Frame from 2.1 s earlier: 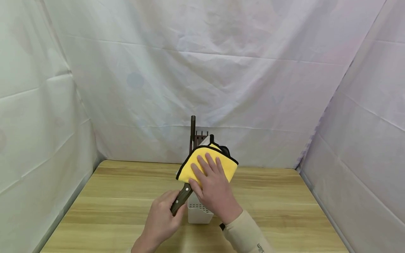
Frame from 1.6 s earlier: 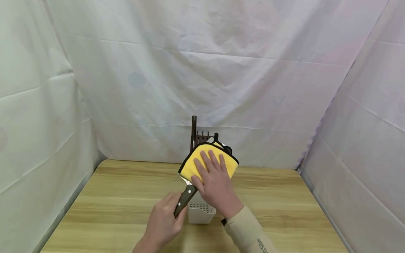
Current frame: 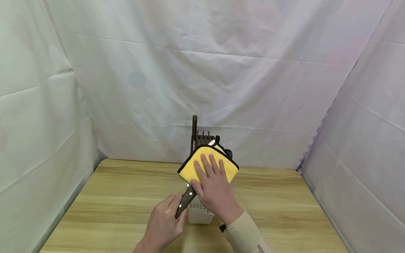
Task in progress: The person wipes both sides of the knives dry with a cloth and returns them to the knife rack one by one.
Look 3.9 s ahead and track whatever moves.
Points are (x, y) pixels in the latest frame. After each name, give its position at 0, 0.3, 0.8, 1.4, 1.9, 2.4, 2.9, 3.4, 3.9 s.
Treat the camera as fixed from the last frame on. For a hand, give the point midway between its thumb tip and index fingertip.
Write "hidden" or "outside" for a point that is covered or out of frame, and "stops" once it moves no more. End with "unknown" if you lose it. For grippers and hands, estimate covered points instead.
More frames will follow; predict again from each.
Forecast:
yellow cloth with black trim: (208, 164) (207, 165) (212, 160) (206, 165) (209, 160) (213, 156) (206, 162) (202, 167) (200, 170)
right hand: (193, 172) (191, 174) (196, 165) (191, 172) (194, 165) (199, 158) (192, 169) (189, 176) (185, 179)

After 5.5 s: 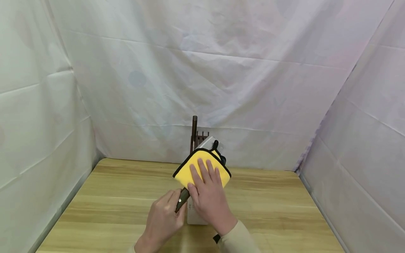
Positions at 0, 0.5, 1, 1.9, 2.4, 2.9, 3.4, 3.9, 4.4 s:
cleaver with dark wooden handle: (185, 192) (194, 186) (194, 186) (196, 187) (192, 188) (189, 190) (192, 189) (189, 193) (196, 188)
yellow cloth with black trim: (202, 167) (212, 161) (214, 159) (219, 156) (210, 163) (206, 165) (211, 160) (208, 164) (217, 160)
left hand: (182, 199) (184, 203) (185, 204) (186, 206) (184, 204) (184, 204) stops
right hand: (190, 176) (200, 166) (202, 164) (207, 157) (197, 168) (192, 172) (195, 163) (190, 169) (202, 162)

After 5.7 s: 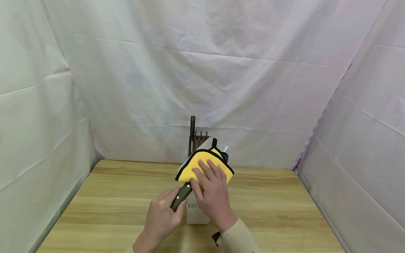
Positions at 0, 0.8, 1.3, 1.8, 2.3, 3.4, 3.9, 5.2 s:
yellow cloth with black trim: (204, 166) (200, 167) (203, 164) (202, 164) (200, 165) (195, 160) (197, 161) (200, 156)
left hand: (184, 197) (185, 195) (187, 194) (187, 193) (187, 197) (185, 200) (186, 199) (188, 204)
right hand: (192, 176) (186, 180) (190, 173) (188, 174) (185, 177) (186, 170) (185, 170) (191, 163)

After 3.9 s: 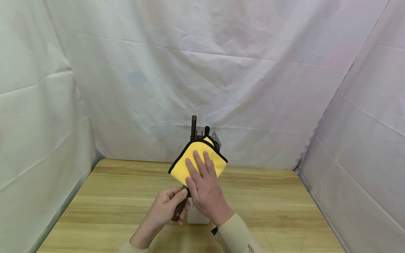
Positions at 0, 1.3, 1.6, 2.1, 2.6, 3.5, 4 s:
cleaver with dark wooden handle: (185, 189) (189, 184) (191, 180) (187, 181) (192, 179) stops
yellow cloth with black trim: (199, 161) (202, 156) (204, 152) (202, 157) (209, 149) (205, 159) (210, 156)
right hand: (187, 170) (192, 163) (195, 158) (193, 165) (201, 154) (197, 167) (203, 161)

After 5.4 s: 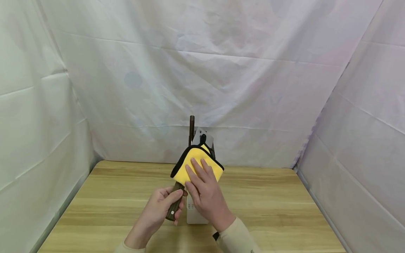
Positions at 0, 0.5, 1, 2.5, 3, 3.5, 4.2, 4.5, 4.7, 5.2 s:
cleaver with dark wooden handle: (179, 186) (186, 180) (189, 180) (193, 182) (190, 182) (186, 187) (188, 184) (190, 180) (190, 180) (188, 186)
yellow cloth with black trim: (197, 165) (203, 159) (208, 155) (209, 159) (203, 164) (202, 168) (203, 167) (206, 164) (207, 165) (206, 170)
left hand: (184, 197) (186, 201) (188, 205) (191, 210) (187, 202) (189, 198) (189, 195) stops
right hand: (185, 176) (192, 167) (200, 161) (202, 164) (195, 170) (192, 176) (194, 173) (197, 168) (197, 169) (194, 176)

